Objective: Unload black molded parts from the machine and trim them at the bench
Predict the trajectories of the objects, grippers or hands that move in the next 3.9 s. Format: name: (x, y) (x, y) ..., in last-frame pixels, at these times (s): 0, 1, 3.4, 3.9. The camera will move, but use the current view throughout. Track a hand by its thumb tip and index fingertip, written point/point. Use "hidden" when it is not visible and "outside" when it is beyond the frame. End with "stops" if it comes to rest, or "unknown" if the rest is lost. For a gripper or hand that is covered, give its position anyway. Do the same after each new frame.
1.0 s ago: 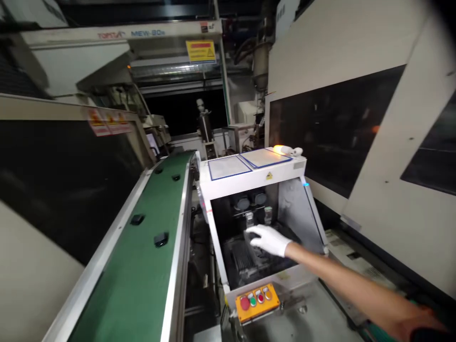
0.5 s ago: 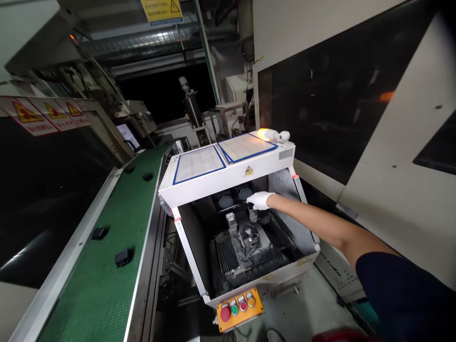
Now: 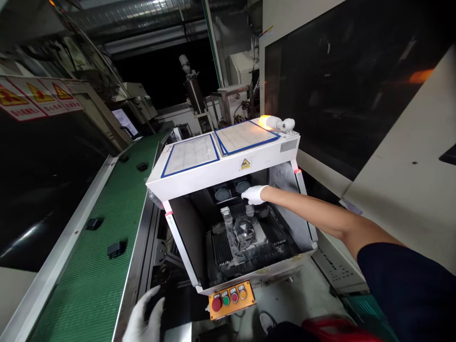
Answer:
black molded plastic part: (245, 200) hidden (252, 212) hidden
black molded plastic part: hidden (222, 211) (231, 220) hidden
right hand: (248, 206)/(245, 201) (246, 210)/(243, 202) (234, 337)/(231, 315) (237, 332)/(233, 306)

